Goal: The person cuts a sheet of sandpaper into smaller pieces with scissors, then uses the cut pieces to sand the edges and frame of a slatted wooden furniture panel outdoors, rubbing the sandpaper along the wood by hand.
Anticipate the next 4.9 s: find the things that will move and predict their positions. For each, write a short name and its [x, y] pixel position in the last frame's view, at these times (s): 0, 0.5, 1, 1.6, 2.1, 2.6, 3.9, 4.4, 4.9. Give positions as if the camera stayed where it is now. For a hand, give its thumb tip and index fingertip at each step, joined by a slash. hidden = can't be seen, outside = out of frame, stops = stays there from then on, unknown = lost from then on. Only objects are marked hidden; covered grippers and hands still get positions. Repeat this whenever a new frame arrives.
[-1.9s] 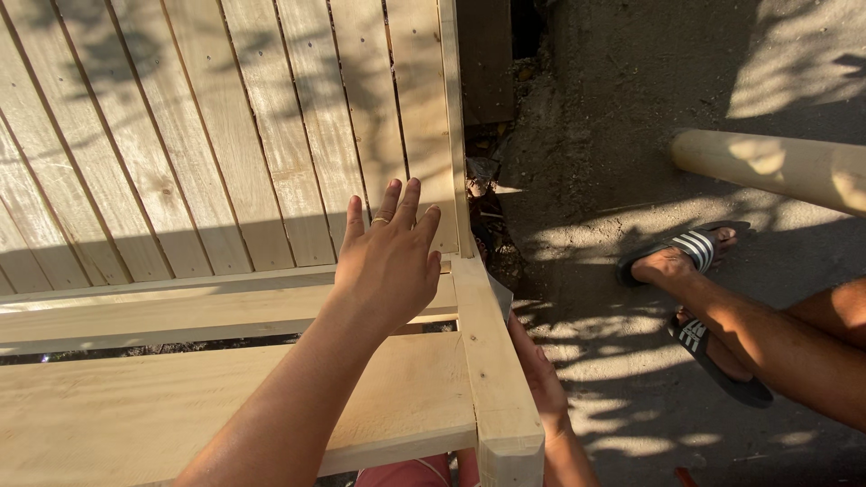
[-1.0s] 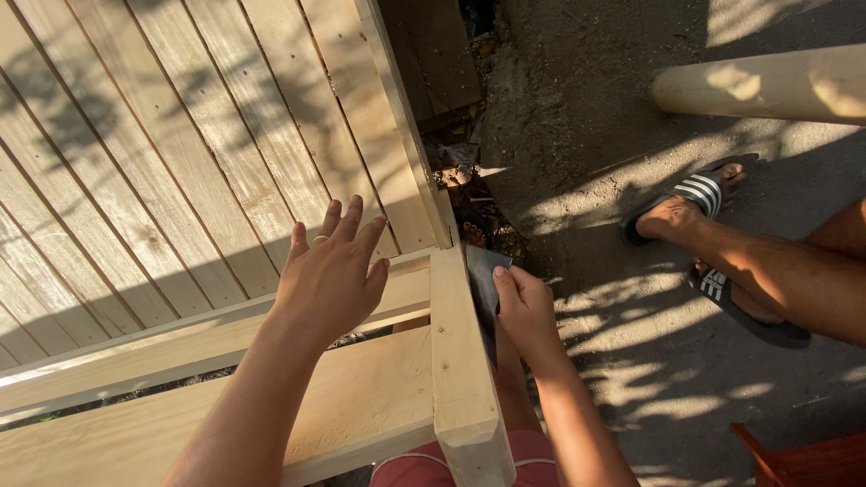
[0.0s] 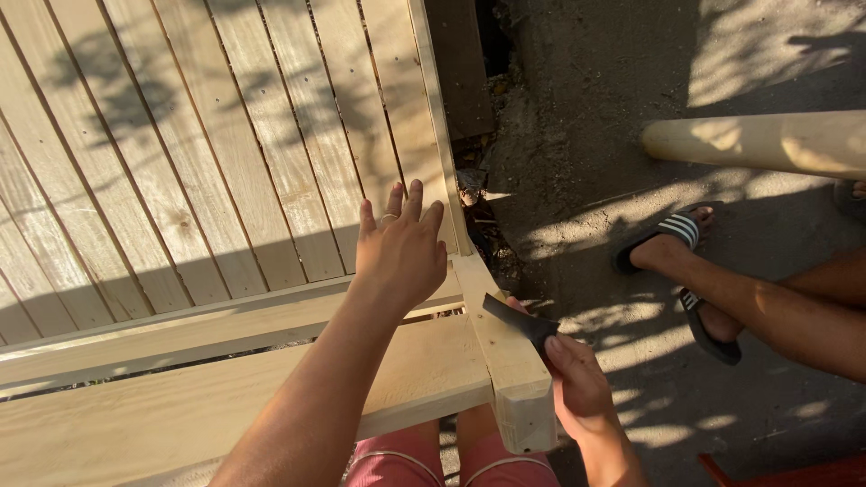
small piece of sandpaper: [525, 323] [492, 232] [405, 278] [472, 266] [461, 267] [481, 285] [440, 316] [458, 293] [475, 270]
left hand: [436, 246]/[433, 205] [348, 252]/[343, 205] [335, 284]/[331, 225] [340, 279]/[336, 204] [328, 275]/[325, 204] [323, 265]/[319, 201] [330, 254]/[323, 191] [330, 259]/[323, 199] [315, 265]/[312, 200]
right hand: [554, 336]/[520, 317] [486, 243]/[507, 254] [406, 280]/[425, 287] [458, 273]/[473, 284] [451, 272]/[459, 281] [481, 293]/[473, 291] [423, 302]/[436, 307] [406, 298]/[415, 296] [462, 281]/[471, 267]

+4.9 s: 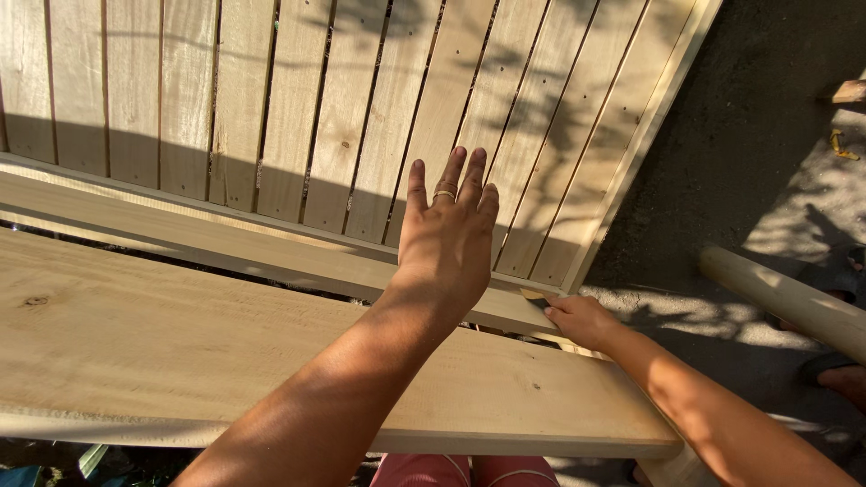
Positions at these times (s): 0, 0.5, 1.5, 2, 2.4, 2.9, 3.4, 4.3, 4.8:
small piece of sandpaper: [537, 299] [590, 312] [366, 262] [621, 312] [405, 317] [471, 313] [595, 329] [380, 299] hidden
left hand: [462, 244]/[483, 183] [470, 239]/[490, 182] [457, 218]/[474, 171] [414, 274]/[416, 214] [350, 253]/[343, 211] [348, 240]/[344, 214] [352, 266]/[349, 241] [332, 274]/[336, 222] [350, 277]/[348, 210]
right hand: [525, 304]/[529, 293] [569, 311]/[570, 317] [424, 285]/[418, 275] [628, 323]/[621, 342] [446, 346]/[431, 321] [489, 324]/[505, 333] [605, 337]/[614, 352] [418, 313]/[419, 313] [363, 300]/[367, 305]

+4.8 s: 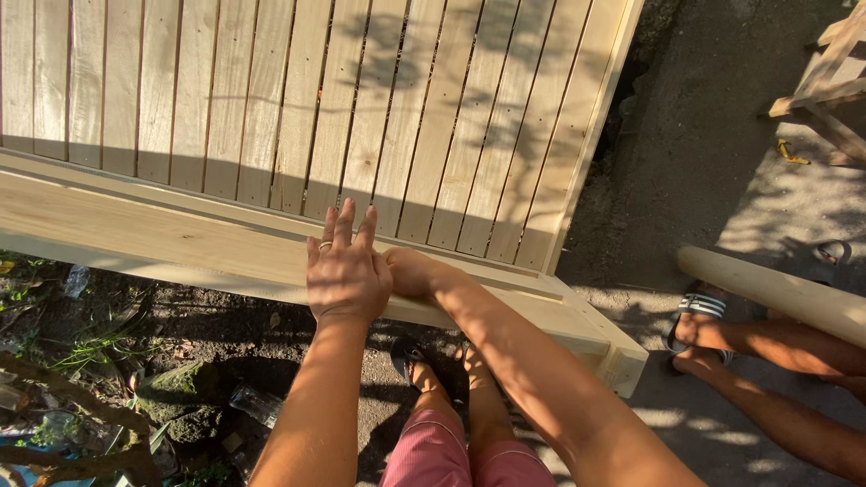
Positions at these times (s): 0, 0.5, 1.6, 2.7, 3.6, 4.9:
small piece of sandpaper: hidden hidden [353, 260] [287, 317] [315, 276] [184, 204]
left hand: [373, 251]/[372, 204] [404, 241]/[393, 199] [245, 283]/[193, 266] [260, 296]/[262, 294] [206, 324]/[196, 322] [245, 294]/[228, 290]
right hand: [383, 280]/[387, 288] [417, 266]/[416, 271] [355, 296]/[324, 270] [263, 314]/[233, 256] [310, 289]/[294, 245] [213, 223]/[202, 200]

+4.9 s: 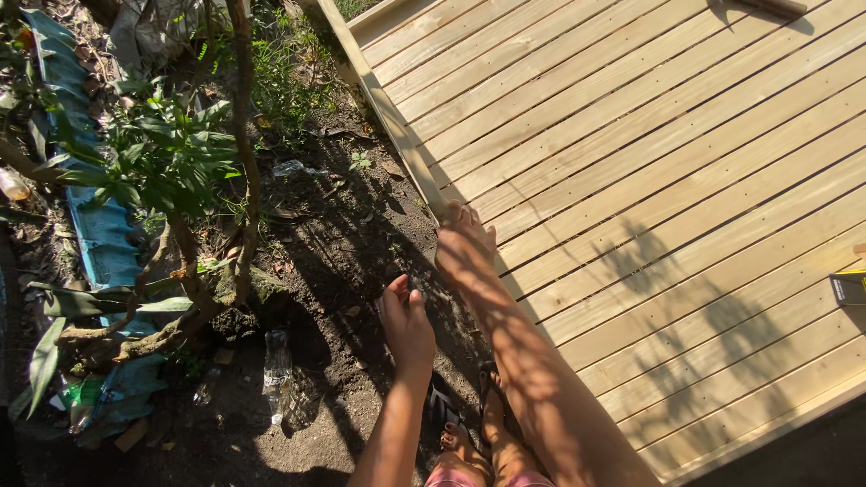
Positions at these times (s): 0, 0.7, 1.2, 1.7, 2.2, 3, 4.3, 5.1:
small piece of sandpaper: [449, 214] [499, 279] [514, 314] [509, 302] [430, 179] [451, 212] [454, 205] [475, 226]
left hand: [417, 293]/[408, 278] [451, 329]/[443, 314] [434, 321]/[427, 305] [441, 306]/[437, 293] [418, 234]/[412, 222] [396, 216]/[389, 205] [412, 199]/[402, 191] [410, 205]/[399, 195]
right hand: [452, 239]/[458, 221] [494, 298]/[521, 265] [510, 321]/[540, 283] [510, 320]/[550, 279] [426, 183]/[457, 139] [442, 184]/[466, 174] [453, 184]/[469, 174] [466, 201]/[479, 199]

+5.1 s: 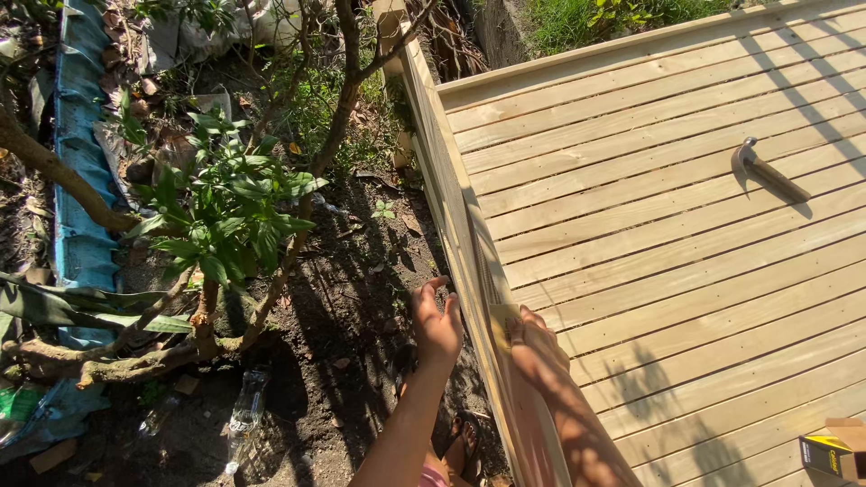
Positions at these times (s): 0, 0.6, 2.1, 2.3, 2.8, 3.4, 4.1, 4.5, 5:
small piece of sandpaper: [505, 323] [513, 347] [432, 182] [420, 138] [424, 162] [456, 248] [467, 253] [467, 249] [447, 186]
left hand: [451, 293]/[440, 280] [456, 307]/[448, 293] [423, 222]/[410, 207] [408, 201]/[395, 184] [410, 184]/[401, 171] [411, 196]/[403, 184] [415, 195]/[407, 184] [430, 189]/[421, 177] [425, 199]/[417, 186]
right hand: [504, 300]/[510, 295] [513, 340]/[509, 320] [442, 176]/[448, 189] [431, 142]/[442, 154] [426, 164]/[447, 159] [464, 224]/[464, 241] [471, 230]/[464, 233] [468, 224]/[463, 227] [451, 182]/[469, 189]

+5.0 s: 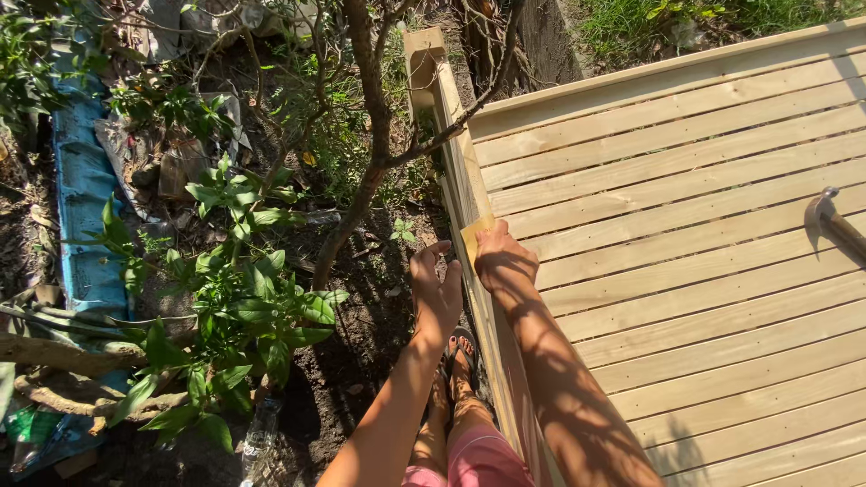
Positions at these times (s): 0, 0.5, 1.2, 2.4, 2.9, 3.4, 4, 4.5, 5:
small piece of sandpaper: [476, 237] [491, 230] [505, 303] [462, 178] [453, 161] [451, 163] [461, 185] [466, 194] [468, 192]
forked tree branch: [380, 162] [380, 162] [380, 162] [380, 162] [368, 110] [343, 84] [357, 81] stops
left hand: [454, 263]/[445, 247] [456, 265]/[447, 248] [453, 270]/[446, 253] [450, 243]/[444, 225] [462, 154]/[381, 94] [413, 114]/[315, 71] [430, 116]/[341, 73] stops
right hand: [482, 235]/[501, 239] [485, 236]/[501, 241] [507, 298]/[510, 295] [472, 177]/[476, 180] [460, 156]/[463, 150] [454, 151]/[461, 163] [462, 161]/[466, 169] [468, 173]/[470, 178] [465, 179]/[469, 177]

